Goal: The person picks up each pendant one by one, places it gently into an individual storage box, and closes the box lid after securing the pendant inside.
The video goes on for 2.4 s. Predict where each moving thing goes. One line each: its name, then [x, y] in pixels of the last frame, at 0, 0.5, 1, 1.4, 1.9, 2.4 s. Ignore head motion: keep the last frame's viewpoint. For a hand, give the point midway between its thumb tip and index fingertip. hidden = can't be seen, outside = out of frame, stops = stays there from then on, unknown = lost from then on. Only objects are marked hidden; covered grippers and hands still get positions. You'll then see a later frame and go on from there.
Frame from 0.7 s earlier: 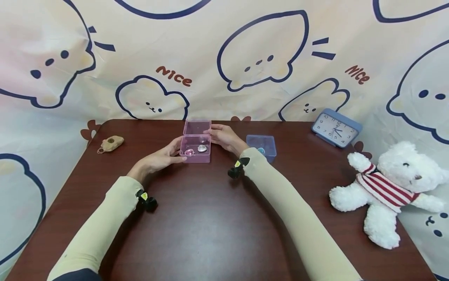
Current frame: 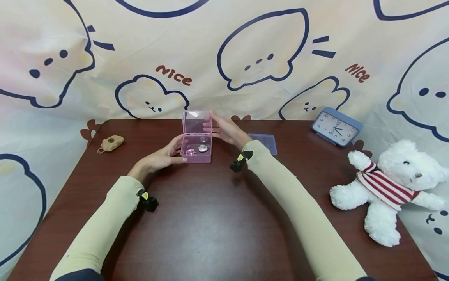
right hand: [202, 115] [201, 116] [201, 123] [202, 129] [199, 141] [199, 149]

